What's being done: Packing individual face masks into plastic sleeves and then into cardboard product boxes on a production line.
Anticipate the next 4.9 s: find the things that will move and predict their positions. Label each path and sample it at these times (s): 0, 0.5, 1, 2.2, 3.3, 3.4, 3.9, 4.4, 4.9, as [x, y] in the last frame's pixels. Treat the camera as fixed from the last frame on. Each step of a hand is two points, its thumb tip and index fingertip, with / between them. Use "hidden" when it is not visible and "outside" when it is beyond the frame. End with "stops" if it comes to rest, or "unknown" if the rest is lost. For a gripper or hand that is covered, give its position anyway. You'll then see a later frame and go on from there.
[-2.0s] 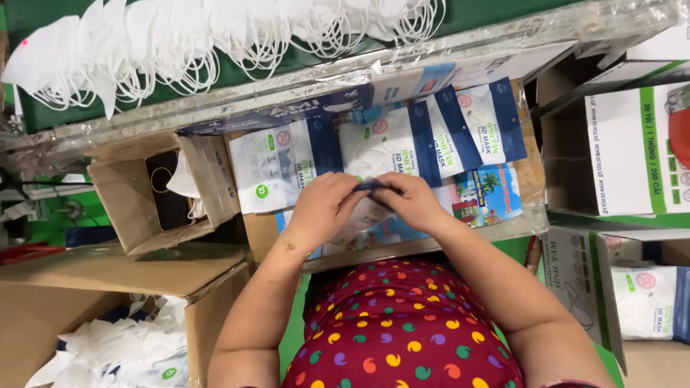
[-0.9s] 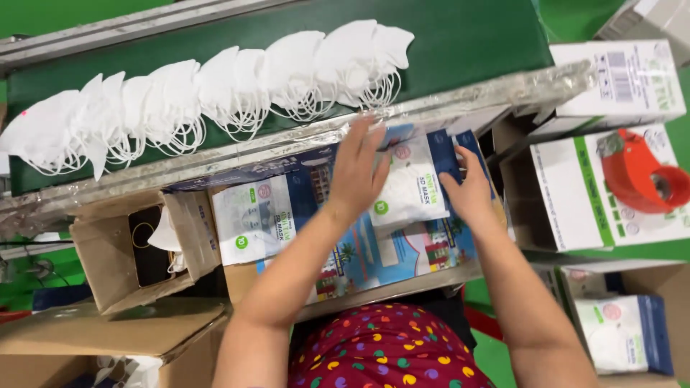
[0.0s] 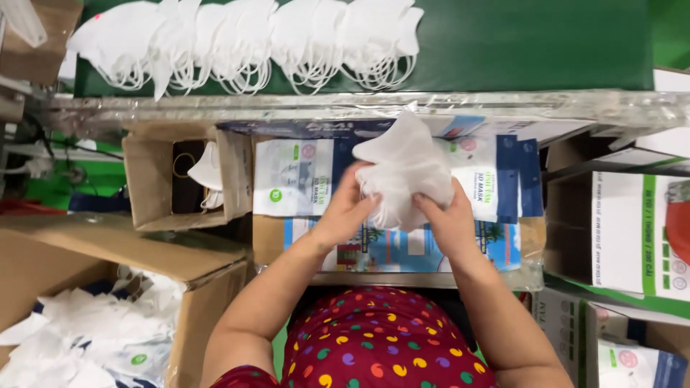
white and navy mask pouch: [302, 178] [302, 178] [303, 181] [412, 231] [419, 243] [438, 206] [471, 176] [502, 232] outside
pile of filled mask pouches: [526, 179] [526, 179] [526, 179] [526, 179] [526, 179] [526, 179] [467, 187] [479, 210] [636, 384]
stack of white masks: [403, 172] [376, 214] [381, 232] [433, 226] [416, 244] [430, 207] hidden hidden hidden
white cardboard product box: [615, 350] [615, 350] [615, 350] [615, 350] [615, 350] [615, 350] [615, 350] [615, 350] [632, 380]
left hand: [378, 200]/[375, 163] [367, 236]/[381, 192] [337, 183]/[329, 166] [417, 212]/[418, 190] [407, 216]/[412, 206] [401, 185]/[394, 149] [449, 178]/[406, 147] [445, 240]/[460, 208] [559, 334]/[604, 319]
right hand: [414, 201]/[423, 178] [375, 230]/[382, 206] [393, 244]/[387, 226] [422, 243]/[425, 230] [422, 236]/[425, 236] [461, 199]/[462, 198] [477, 183]/[515, 170] [489, 240]/[523, 221] outside

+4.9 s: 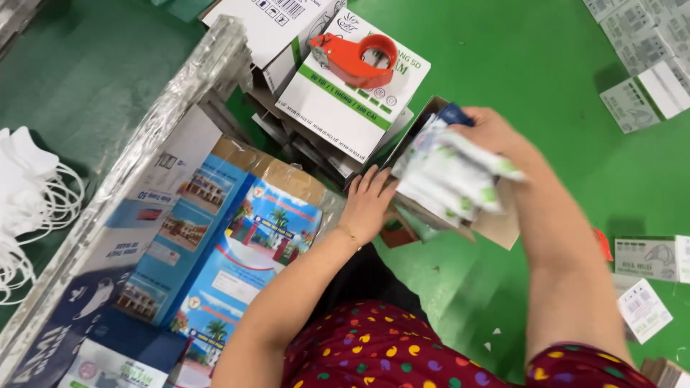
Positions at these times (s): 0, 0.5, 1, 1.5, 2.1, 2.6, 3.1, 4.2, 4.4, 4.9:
white and navy mask pouch: [447, 167] [425, 163] [444, 158] [444, 158] hidden hidden hidden hidden hidden hidden
pile of filled mask pouches: [453, 178] [427, 178] hidden hidden hidden hidden hidden hidden hidden hidden
white cardboard product box: [447, 183] [432, 179] [443, 189] [445, 183] [440, 203] [436, 206] [443, 208] [429, 191] [433, 198] [433, 190]
orange tape dispenser: [356, 59] [356, 59] [356, 59] [356, 59] [356, 59] [356, 59] [436, 151] [456, 199] [452, 200] [508, 217]
left hand: [395, 220]/[395, 183] [359, 187]/[361, 167] [401, 212]/[415, 188] [396, 181]/[404, 173] [424, 247]/[430, 209] [426, 250]/[421, 203] [437, 246]/[436, 198] [374, 179]/[378, 184] [384, 187]/[373, 191] [413, 216]/[399, 178]
right hand: [449, 131]/[447, 129] [410, 202]/[411, 160] [504, 207]/[535, 175] [431, 208]/[438, 194] [432, 173]/[424, 166] [389, 149]/[372, 118] [463, 173]/[450, 142] [484, 211]/[474, 192] [482, 212]/[472, 194] [534, 227]/[526, 215]

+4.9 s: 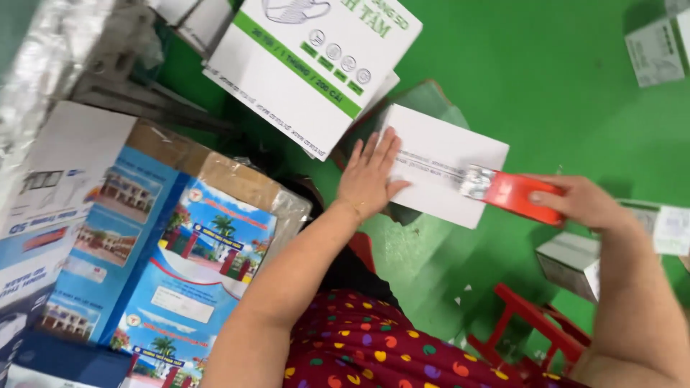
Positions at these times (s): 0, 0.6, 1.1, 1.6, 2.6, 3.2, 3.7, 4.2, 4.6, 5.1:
white cardboard product box: [442, 165] [446, 165] [464, 161] [460, 171] outside stops
orange tape dispenser: [515, 194] [565, 127] [352, 16] stops
white cardboard product box: outside outside outside outside outside outside [588, 79] [453, 141] [438, 128] [432, 127]
left hand: [407, 183]/[395, 138] [410, 182]/[381, 124] [415, 162]/[395, 114] [436, 163]/[408, 133] outside [137, 155]/[85, 113] [483, 182]/[527, 136] [426, 210]/[435, 203] [397, 234]/[413, 192] outside
right hand: [533, 199]/[524, 183] [560, 142]/[585, 121] [358, 99]/[385, 28] [488, 184]/[476, 176] outside outside [660, 142]/[651, 150] [518, 169]/[561, 133] [481, 175]/[474, 169] unknown

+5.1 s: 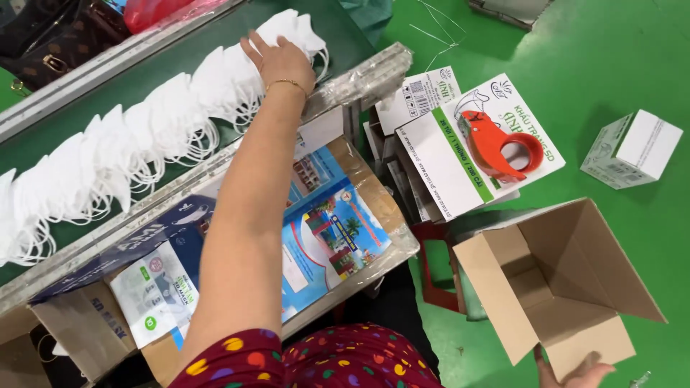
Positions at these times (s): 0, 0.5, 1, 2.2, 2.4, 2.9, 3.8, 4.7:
white cardboard product box: [531, 281] [513, 276] stops
stack of white masks: [293, 43] [395, 163] [309, 252] [282, 262] [257, 304] [228, 294] [243, 277] [275, 262]
white and navy mask pouch: [162, 289] [162, 289] [162, 289] [172, 303] [169, 306] [163, 303] [135, 333] [135, 333]
left hand: [294, 56]/[285, 42] [362, 184]/[364, 166] [254, 288]/[216, 249] [207, 282]/[203, 278] [208, 282]/[202, 281] [213, 302]/[199, 295] [174, 286]/[177, 283] outside

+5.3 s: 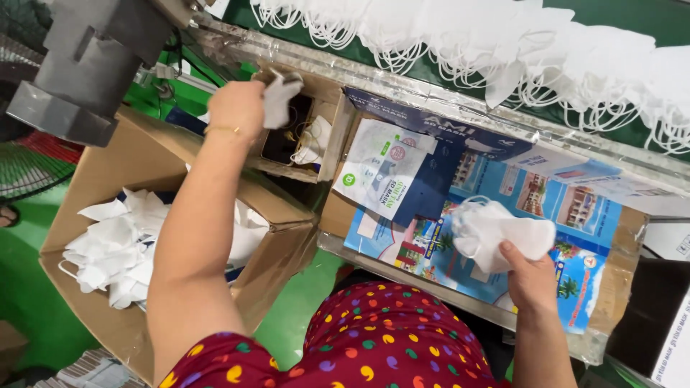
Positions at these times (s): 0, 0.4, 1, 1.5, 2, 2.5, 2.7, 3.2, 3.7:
stack of white masks: [501, 235] [419, 251] [501, 241] [486, 227] [484, 243] [501, 247] [465, 268] [469, 273] [481, 275]
white and navy mask pouch: [394, 172] [394, 172] [387, 174] [434, 180] [463, 193] [464, 257] [455, 265] [468, 269] [479, 272]
single white mask: [279, 99] [366, 80] hidden hidden hidden hidden hidden hidden hidden
left hand: [259, 97]/[265, 97] [347, 118]/[347, 104] [407, 192]/[410, 182] [457, 211]/[455, 205] [479, 229]/[475, 224] [492, 229]/[491, 217] [500, 247]/[498, 238] [513, 249]/[516, 243] [523, 250]/[520, 244]
right hand: [504, 244]/[510, 228] [445, 255]/[435, 221] [508, 261]/[532, 238] [488, 227]/[497, 219] [493, 244]/[502, 237] [489, 261]/[493, 244] [475, 276]/[475, 267] [502, 256]/[499, 253] [512, 265]/[517, 245]

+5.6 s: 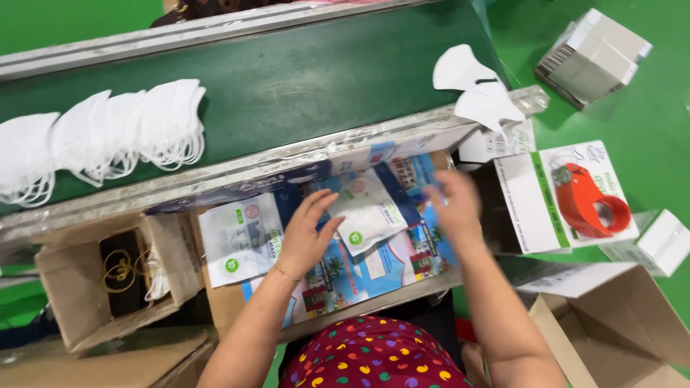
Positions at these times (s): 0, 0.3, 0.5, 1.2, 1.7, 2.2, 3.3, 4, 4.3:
white and navy mask pouch: [372, 208] [333, 219] [321, 227] [332, 219] stops
loose white masks: [474, 88] [412, 82] [394, 102] [307, 204] [301, 212] [298, 208] [361, 217] hidden hidden
stack of white masks: [172, 121] [172, 121] [172, 121] [172, 121] [172, 121] [172, 121] [327, 169] [349, 216] [359, 190]
left hand: [341, 220]/[336, 196] [328, 246]/[322, 225] [325, 250]/[321, 232] [303, 208]/[307, 199] [286, 222]/[298, 222] [294, 240]/[296, 215] [298, 186]/[297, 167] [267, 230]/[261, 211] [265, 229]/[254, 215]
right hand: [426, 190]/[435, 178] [437, 111]/[457, 93] unknown

